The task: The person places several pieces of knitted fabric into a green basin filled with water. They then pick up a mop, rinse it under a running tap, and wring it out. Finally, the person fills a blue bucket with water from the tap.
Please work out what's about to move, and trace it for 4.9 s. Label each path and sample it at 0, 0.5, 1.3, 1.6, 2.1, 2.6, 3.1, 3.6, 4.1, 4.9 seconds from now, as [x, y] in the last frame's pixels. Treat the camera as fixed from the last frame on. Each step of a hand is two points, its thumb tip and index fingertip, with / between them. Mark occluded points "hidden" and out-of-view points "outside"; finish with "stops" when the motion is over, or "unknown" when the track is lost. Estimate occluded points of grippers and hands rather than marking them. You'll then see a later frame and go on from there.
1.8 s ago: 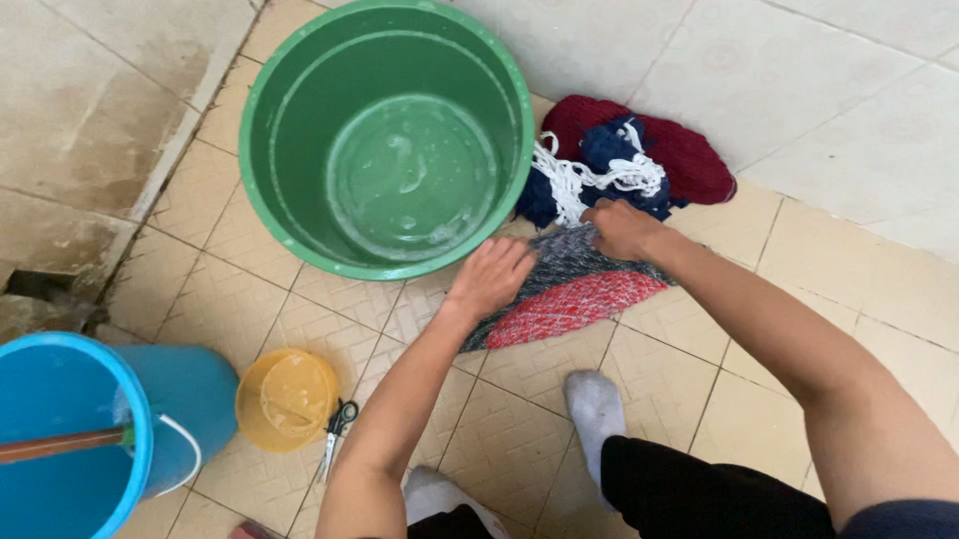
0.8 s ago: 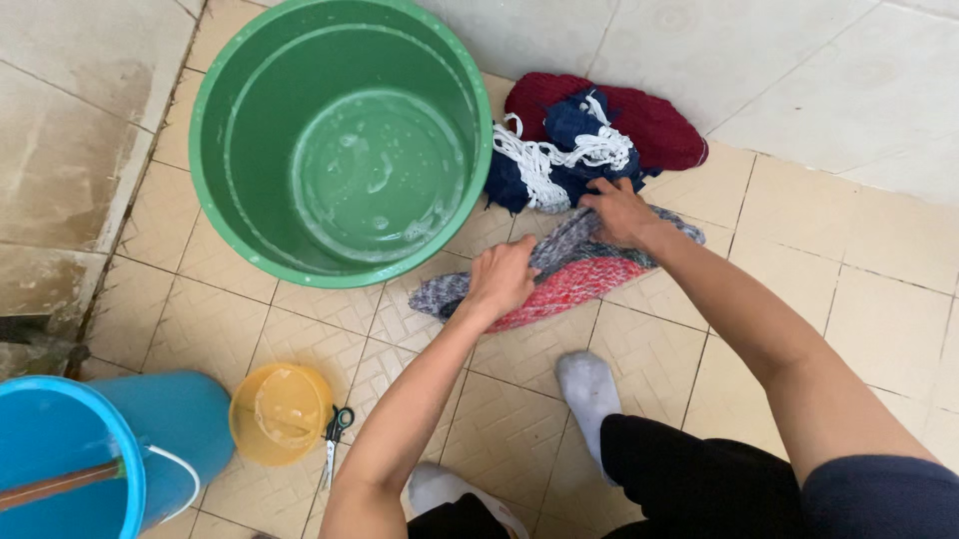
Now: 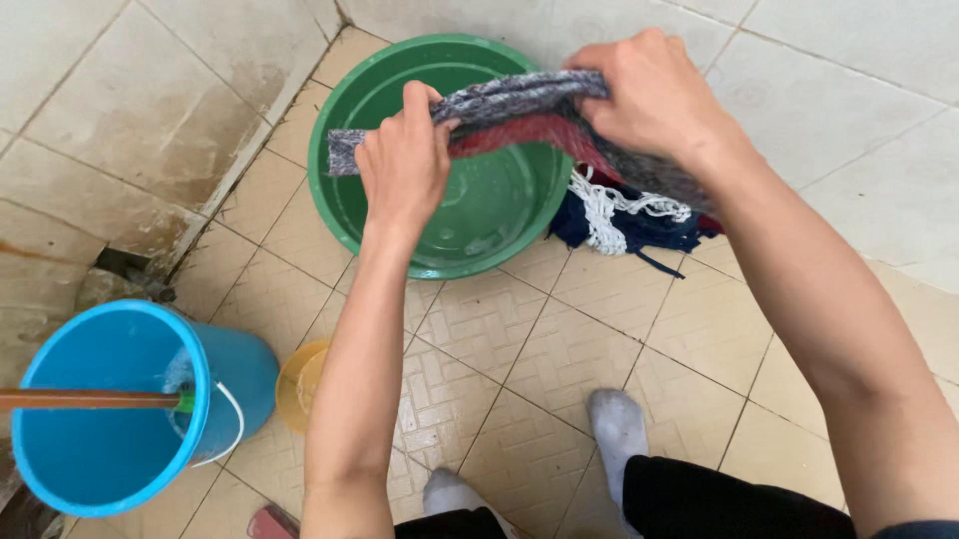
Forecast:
gray and red knitted fabric: [517, 117] [469, 148] [477, 192] [474, 221] [480, 196] [465, 204] stops
navy and white knitted fabric: [622, 219] [622, 219] [622, 219] [622, 219] [622, 219] [626, 192] [627, 226] [627, 235] [618, 266] [627, 252]
left hand: [453, 118]/[427, 99] [481, 194]/[428, 151] [434, 190]/[420, 186] [423, 239]/[414, 223] [469, 199]/[470, 178] [607, 230]/[615, 201] [585, 251]/[587, 228] [576, 261]/[587, 225] [578, 283]/[579, 249] [587, 272]/[590, 264]
right hand: [586, 98]/[569, 76] [491, 91]/[482, 48] [481, 140]/[496, 124] [493, 196]/[501, 141] [511, 181]/[498, 159] [651, 230]/[644, 163] [660, 228]/[667, 198] [642, 280]/[641, 223] [642, 308]/[637, 247] [664, 266]/[672, 245]

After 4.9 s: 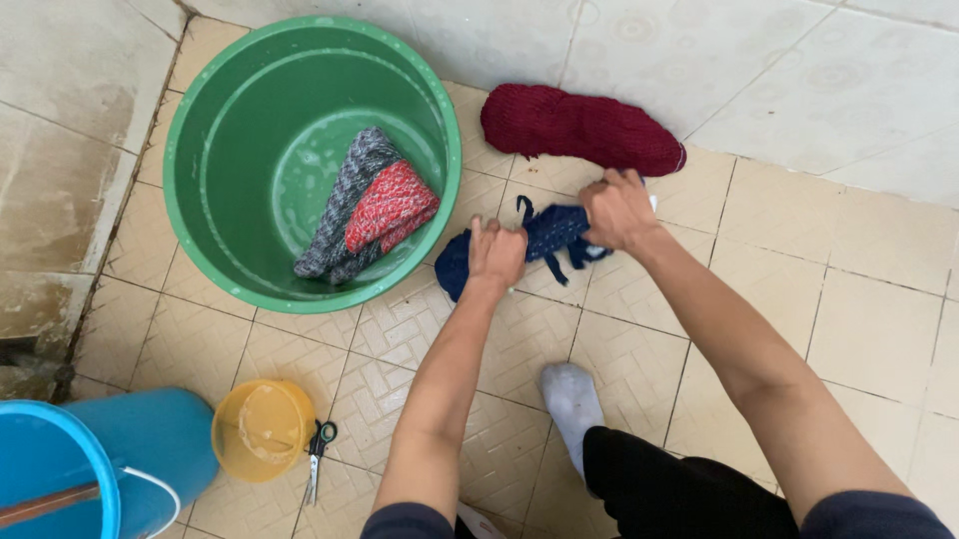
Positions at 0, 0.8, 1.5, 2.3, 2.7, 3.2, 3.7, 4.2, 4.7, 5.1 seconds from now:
navy and white knitted fabric: [545, 234] [559, 232] [549, 203] [546, 235] [538, 209] [540, 231] [537, 230] [535, 182] [507, 114] [322, 151]
left hand: [514, 256]/[515, 247] [519, 255]/[517, 214] [500, 229]/[501, 230] [493, 280]/[493, 240] [495, 272]/[498, 223] [497, 263]/[498, 239] [486, 269]/[482, 245] [573, 253]/[511, 195] [506, 176]/[454, 125] [281, 217]/[264, 175]
right hand: [590, 235]/[594, 210] [616, 263]/[589, 207] [614, 216]/[621, 189] [588, 254]/[569, 227] [597, 210]/[595, 177] [572, 252]/[555, 212] [569, 221]/[567, 207] [558, 155]/[531, 123] [546, 70]/[536, 41] [379, 89]/[358, 61]

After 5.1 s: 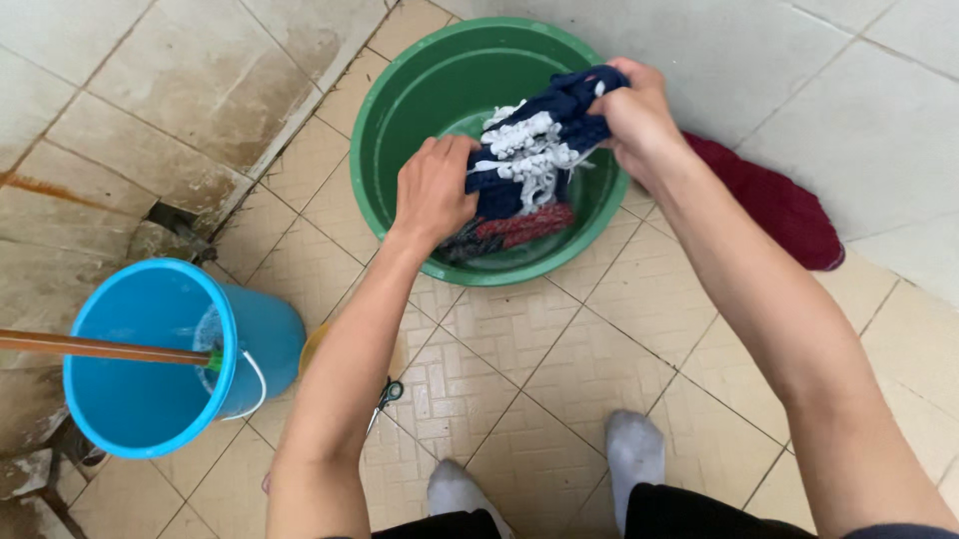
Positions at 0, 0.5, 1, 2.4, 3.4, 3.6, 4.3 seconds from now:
navy and white knitted fabric: [536, 142] [437, 104] [459, 166] [521, 160] stops
maroon knitted fabric: [761, 201] [761, 201] [761, 201] [729, 184] [689, 250] [689, 259] [718, 274]
left hand: [468, 186]/[476, 147] [412, 171]/[421, 145] [462, 260]/[456, 204] [684, 194]/[700, 158] [641, 282]/[637, 255] [632, 263]/[659, 230] [640, 267]/[660, 226]
right hand: [594, 108]/[588, 80] [515, 107]/[510, 81] [529, 229]/[521, 170] [743, 221]/[769, 175] [695, 300]/[719, 273] [704, 294]/[717, 232] [747, 324]/[771, 270]

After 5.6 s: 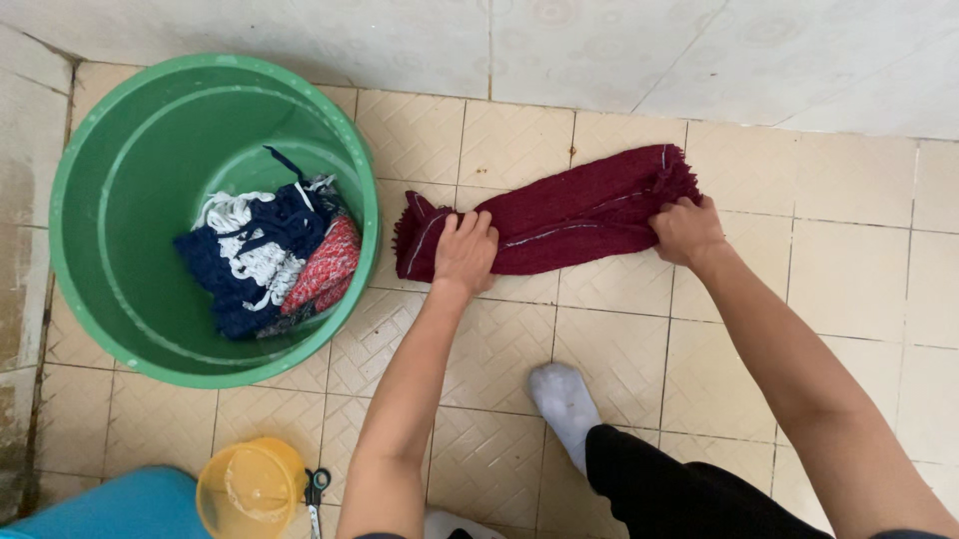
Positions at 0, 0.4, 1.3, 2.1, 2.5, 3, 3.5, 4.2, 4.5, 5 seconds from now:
maroon knitted fabric: [554, 219] [549, 216] [551, 220] [539, 232] [537, 222] [532, 215] [531, 216] [539, 225] [538, 227] [541, 239]
left hand: [489, 275]/[487, 240] [477, 269]/[458, 245] [422, 261]/[420, 249] [434, 274]/[413, 250] [469, 265]/[472, 236] [447, 262]/[447, 255] [455, 259]/[457, 228] [442, 269]/[443, 243] [432, 254]/[425, 239] [506, 283]/[481, 231]
right hand: [661, 247]/[659, 230] [681, 175]/[657, 162] [491, 256]/[469, 247] [515, 221]/[504, 203] [580, 253]/[555, 211] [669, 190]/[656, 169] [592, 217]/[573, 190] [609, 189]/[616, 172] [624, 198]/[616, 178] [570, 256]/[540, 205]

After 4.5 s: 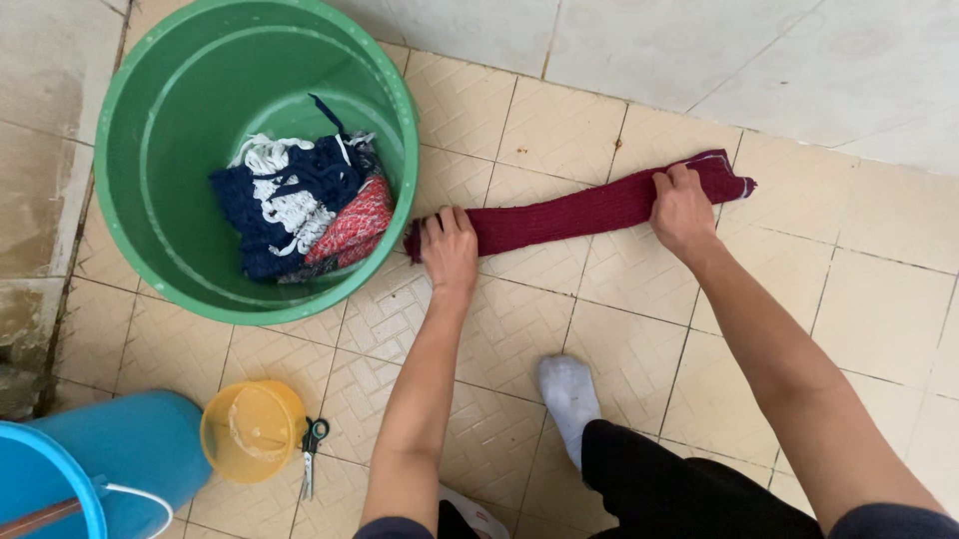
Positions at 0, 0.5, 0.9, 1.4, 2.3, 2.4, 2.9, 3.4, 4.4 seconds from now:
maroon knitted fabric: [572, 214] [574, 227] [569, 221] [529, 155] [327, 142] [329, 156] [291, 97] [219, 34] [219, 34]
green plastic basin: [256, 159] [256, 159] [256, 159] [256, 159] [256, 159] [256, 159] [256, 159] [256, 159] [238, 121]
left hand: [459, 229]/[454, 213] [529, 268]/[512, 212] [528, 263]/[513, 221] [549, 248]/[445, 162] [249, 247]/[180, 198] [247, 250]/[212, 190] [183, 162]/[167, 99] [237, 225]/[223, 194] [216, 257]/[134, 247]
right hand: [662, 197]/[658, 175] [599, 249]/[575, 193] [590, 236]/[574, 213] [549, 185]/[524, 147] [349, 168]/[325, 71] [358, 181]/[312, 96] [331, 104]/[304, 27] [367, 105]/[346, 81] [394, 104]/[409, 48]

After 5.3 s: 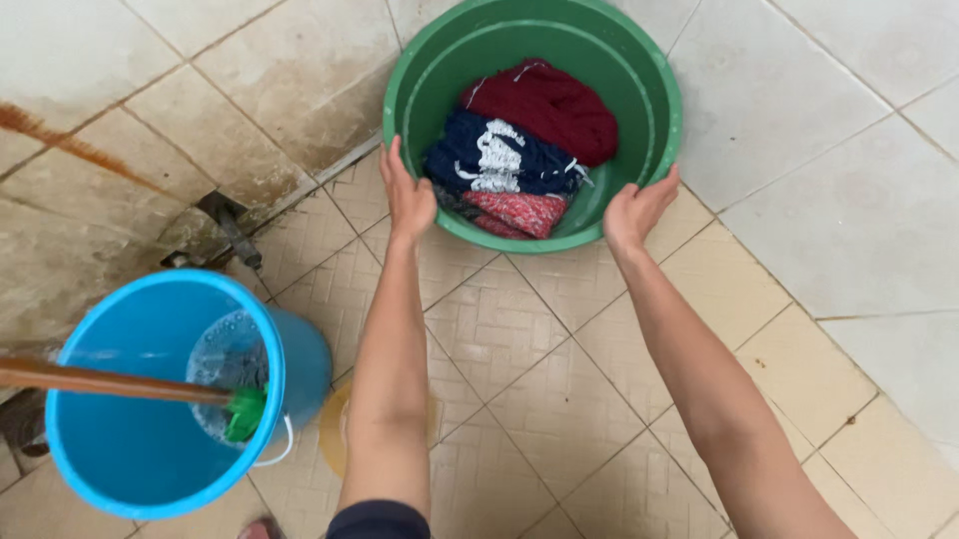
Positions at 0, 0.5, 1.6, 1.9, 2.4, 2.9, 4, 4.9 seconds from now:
green plastic basin: [532, 120] [502, 115] stops
small yellow plastic bowl: [360, 427] [360, 427] [396, 371] [471, 306] [611, 239] [651, 227] [651, 195] [651, 195]
pink scrub brush: [258, 530] [258, 530] [258, 530] [258, 530] [258, 530] [258, 530] [258, 530] [216, 526]
left hand: [419, 180]/[394, 131] [380, 301]/[379, 284] [367, 419]/[356, 410] [431, 352]/[421, 340] [581, 265]/[569, 255] [630, 247]/[629, 230] [390, 355]/[387, 321] outside
right hand: [633, 186]/[679, 163] [488, 305]/[487, 285] [441, 369]/[435, 345] [517, 322]/[517, 294] [670, 258]/[672, 246] [700, 273]/[718, 248] [413, 310]/[402, 306] [241, 513]/[204, 497]

